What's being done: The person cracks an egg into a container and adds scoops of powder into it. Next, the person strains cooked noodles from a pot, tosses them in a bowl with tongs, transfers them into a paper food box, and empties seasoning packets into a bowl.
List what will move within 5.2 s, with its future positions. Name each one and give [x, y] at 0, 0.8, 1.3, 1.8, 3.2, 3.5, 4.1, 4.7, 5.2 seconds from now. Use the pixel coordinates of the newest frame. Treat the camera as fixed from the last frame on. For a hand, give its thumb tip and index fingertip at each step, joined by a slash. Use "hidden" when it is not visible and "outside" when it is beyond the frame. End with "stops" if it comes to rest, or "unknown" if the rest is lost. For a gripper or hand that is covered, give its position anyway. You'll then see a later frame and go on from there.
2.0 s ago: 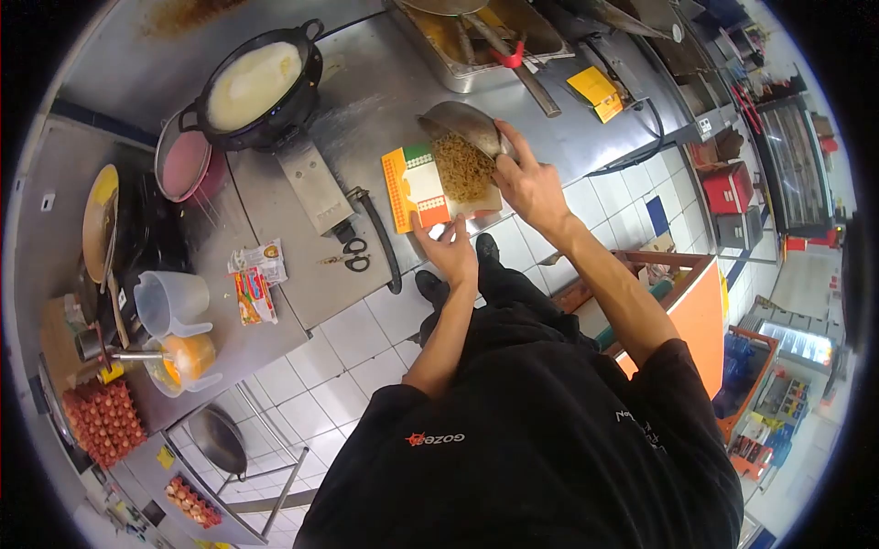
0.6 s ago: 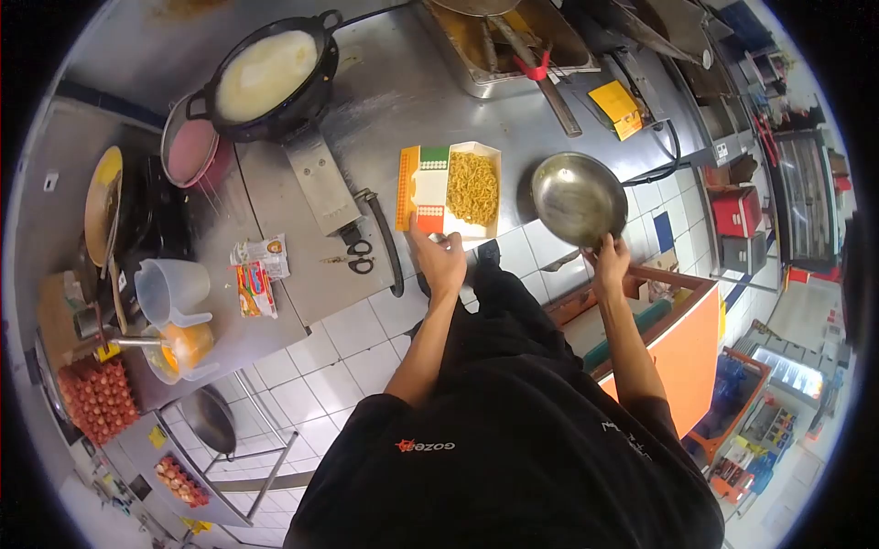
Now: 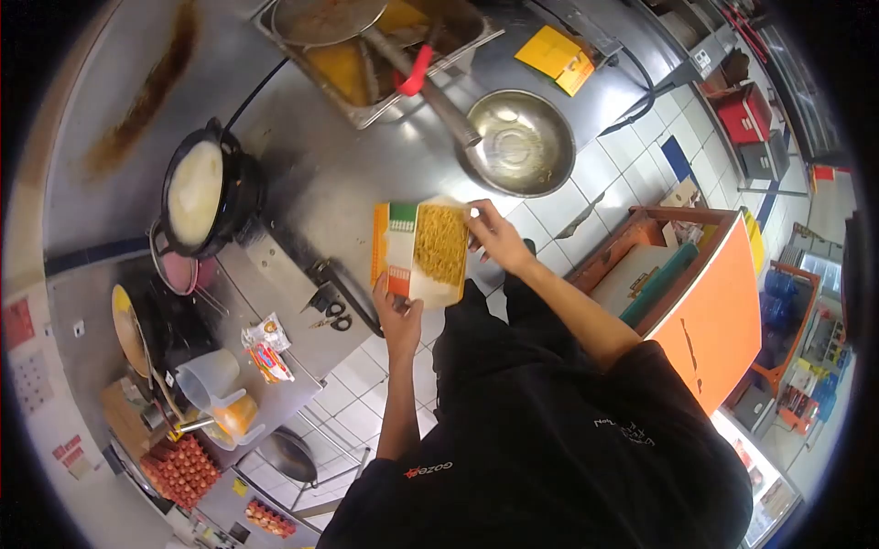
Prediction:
paper food box: [420, 251] [734, 137] [807, 132] hidden hidden hidden hidden hidden hidden
left hand: [417, 302]/[383, 275] [715, 150]/[705, 102] unknown
right hand: [467, 217]/[468, 211] [760, 170]/[743, 133] [812, 165]/[803, 155] unknown

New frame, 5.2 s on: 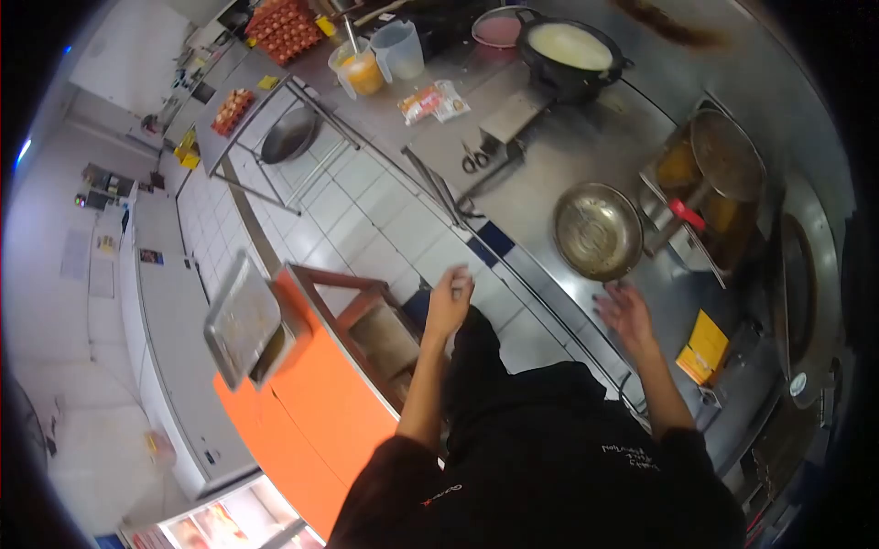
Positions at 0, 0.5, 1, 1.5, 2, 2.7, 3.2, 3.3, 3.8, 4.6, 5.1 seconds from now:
red and white noodle wrapper: [418, 104] [424, 108] [409, 114] [420, 127] [440, 130] [448, 130] stops
silver seasoning sachet: hidden hidden hidden hidden [493, 105] [617, 291] [589, 231] [575, 211] [561, 202] [575, 204] [584, 205]
orange and black sauce sachet: hidden hidden hidden hidden [502, 110] [624, 290] [624, 272] stops
left hand: [469, 283]/[463, 271] [418, 117]/[411, 100] [419, 123]/[414, 103] [425, 136]/[422, 113] [453, 136]/[444, 118] [493, 150]/[491, 155] [551, 181]/[551, 170] [577, 196]/[578, 194] [577, 192]/[572, 197] [586, 198]/[583, 203] [592, 188]/[590, 190]
right hand: [628, 287]/[618, 283] [498, 202]/[494, 205] [414, 97]/[416, 97] [420, 115]/[426, 116] [496, 109]/[501, 112] [636, 299]/[631, 302] [583, 222]/[615, 221] [574, 201]/[604, 198] [577, 198]/[577, 205] [583, 210]/[587, 199] [595, 205]/[593, 205]

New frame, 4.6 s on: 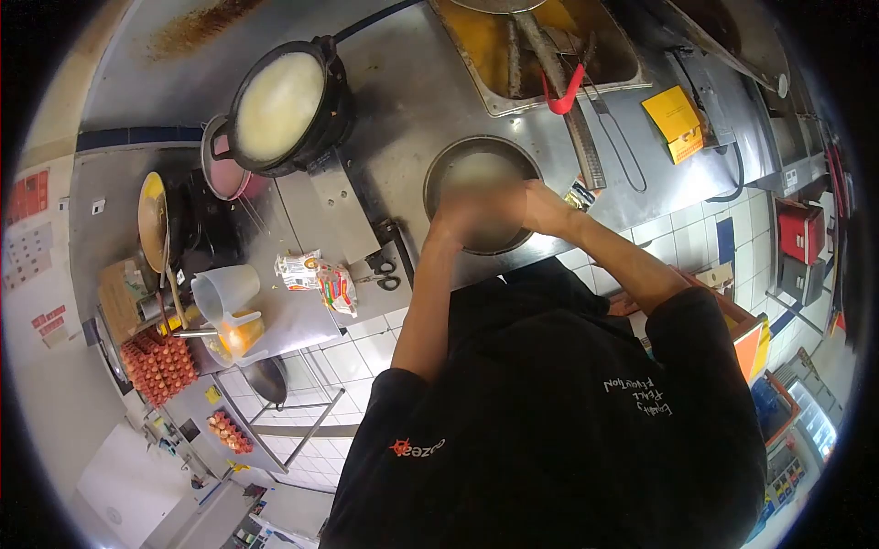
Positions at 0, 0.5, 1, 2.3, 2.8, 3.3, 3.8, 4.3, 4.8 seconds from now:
silver seasoning sachet: [491, 221] [495, 210] [484, 220] hidden [483, 193] stops
left hand: [483, 192]/[485, 194] [480, 189]/[477, 186] [483, 202]/[483, 198] [474, 185]/[467, 188] [473, 188]/[472, 179] [470, 196]/[476, 179] [473, 199]/[472, 188] [477, 203]/[471, 192] [348, 287]/[322, 276]
right hand: [499, 210]/[488, 199] [503, 199]/[499, 197] [499, 210]/[496, 206] [497, 181]/[501, 180] [497, 197]/[498, 196] [496, 188]/[496, 182] [497, 190]/[494, 184] [495, 195]/[489, 188] [499, 194]/[500, 187]

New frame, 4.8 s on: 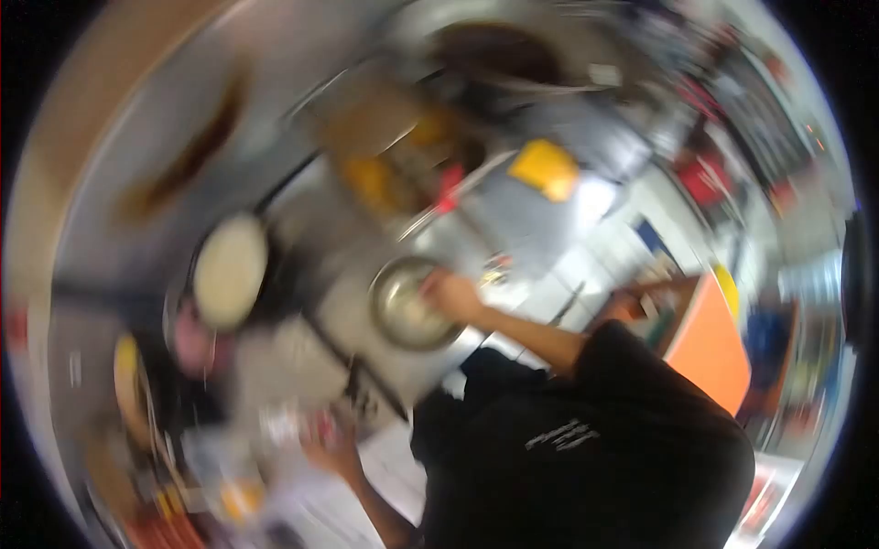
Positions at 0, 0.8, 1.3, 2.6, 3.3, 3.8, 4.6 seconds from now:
red and white noodle wrapper: [325, 427] [317, 432] [318, 448] [313, 460] [266, 451] [276, 455] [276, 455]
white noodle wrapper: [282, 425] [282, 425] [282, 425] [282, 425] [282, 425] [289, 420] [302, 421]
silver seasoning sachet: [415, 302] [411, 303] [312, 456] hidden hidden hidden hidden
left hand: [334, 416]/[308, 412] [334, 444]/[301, 435] [328, 452]/[291, 443] [322, 461]/[294, 456] [262, 449]/[241, 445] [272, 426]/[263, 422] [303, 442]/[299, 433]
right hand: [430, 297]/[429, 292] [417, 313]/[416, 308] [318, 455]/[317, 449] [296, 467]/[288, 463] [356, 386]/[355, 393] [357, 384]/[357, 390] [309, 415]/[299, 409]

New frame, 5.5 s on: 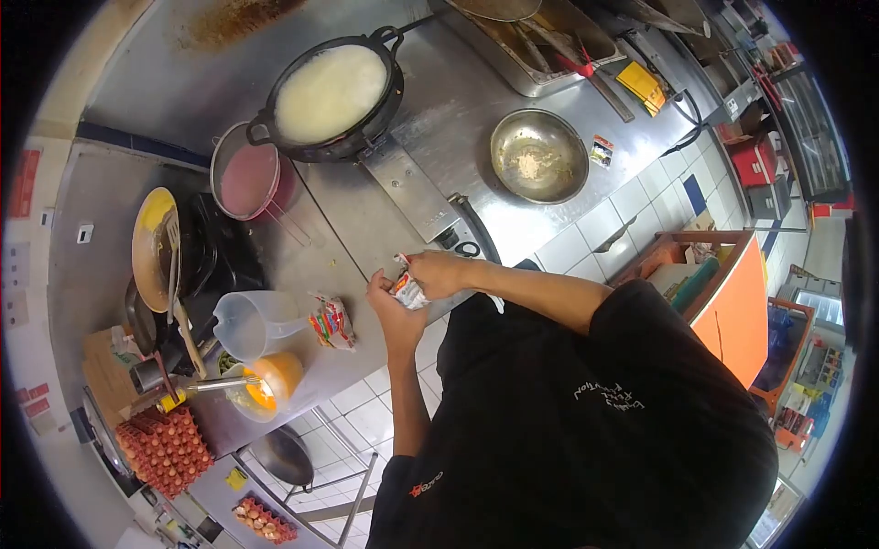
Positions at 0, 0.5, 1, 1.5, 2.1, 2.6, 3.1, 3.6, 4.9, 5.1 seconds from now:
white noodle wrapper: [408, 287] [389, 273] [365, 260] stops
silver seasoning sachet: hidden [443, 210] [613, 165] [590, 150] [616, 146] [560, 179] [544, 158] [556, 153] [545, 158] [547, 155]
orange and black sauce sachet: hidden [452, 188] [626, 160] [614, 143] [605, 147] stops
left hand: [424, 294]/[378, 271] [402, 282]/[364, 267] [463, 244]/[463, 246] [452, 237]/[454, 247] [564, 201]/[548, 188] [556, 157]/[553, 165] [532, 142]/[525, 147] [532, 140]/[523, 140] [538, 159]/[530, 130] [507, 193]/[489, 186]
right hand: [421, 292]/[417, 283] [459, 206]/[447, 207] [625, 166]/[619, 169] [612, 139]/[615, 139] [622, 157]/[618, 155] [573, 161]/[570, 163] [559, 158]/[564, 163] [566, 149]/[565, 153] [550, 158]/[542, 151] [550, 155]/[544, 152]

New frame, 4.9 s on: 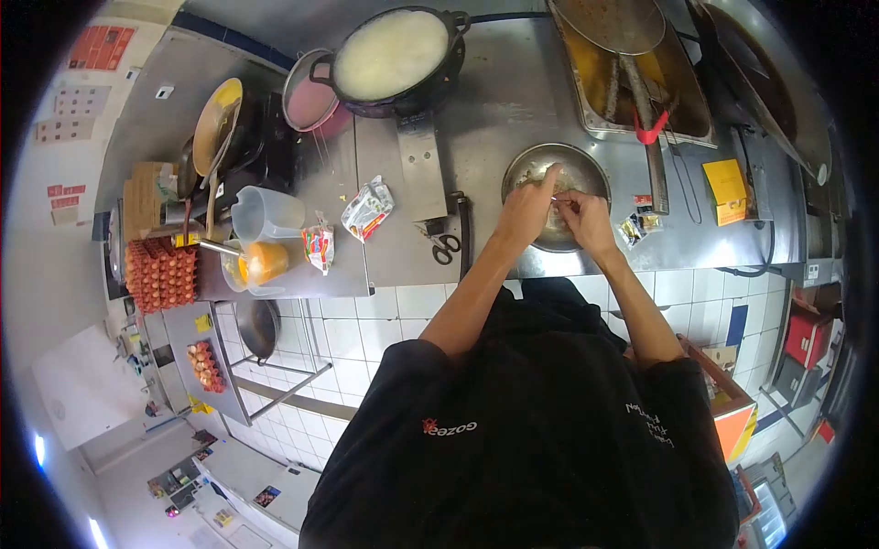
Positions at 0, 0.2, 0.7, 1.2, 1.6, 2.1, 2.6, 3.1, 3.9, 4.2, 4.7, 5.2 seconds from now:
white noodle wrapper: [367, 209] [367, 209] [367, 209] [367, 209] [367, 209] [367, 209] [367, 209] [371, 204] [352, 223] [359, 222] [361, 207] [381, 203]
silver seasoning sachet: [556, 203] [560, 201] [554, 195] [552, 199] [558, 193] [557, 197] [549, 200] [554, 183] [361, 211] hidden hidden hidden
left hand: [547, 200]/[552, 169] [489, 217]/[476, 203] [442, 228]/[430, 232] [548, 209]/[548, 181] [553, 195]/[553, 191] [551, 195]/[553, 188] [538, 206]/[541, 196] [371, 222]/[335, 193] [364, 233]/[337, 205] [373, 234]/[353, 207] [372, 221]/[331, 200] [500, 250]/[494, 223]
right hand: [559, 205]/[558, 195] [560, 203]/[559, 197] [563, 197]/[565, 192] [560, 204]/[560, 199] [567, 199]/[569, 195] [565, 207]/[566, 201] [560, 206]/[563, 202] [566, 191]/[567, 193] [356, 220]/[359, 216] [362, 224]/[362, 216] [461, 260]/[465, 258] [651, 211]/[663, 216]

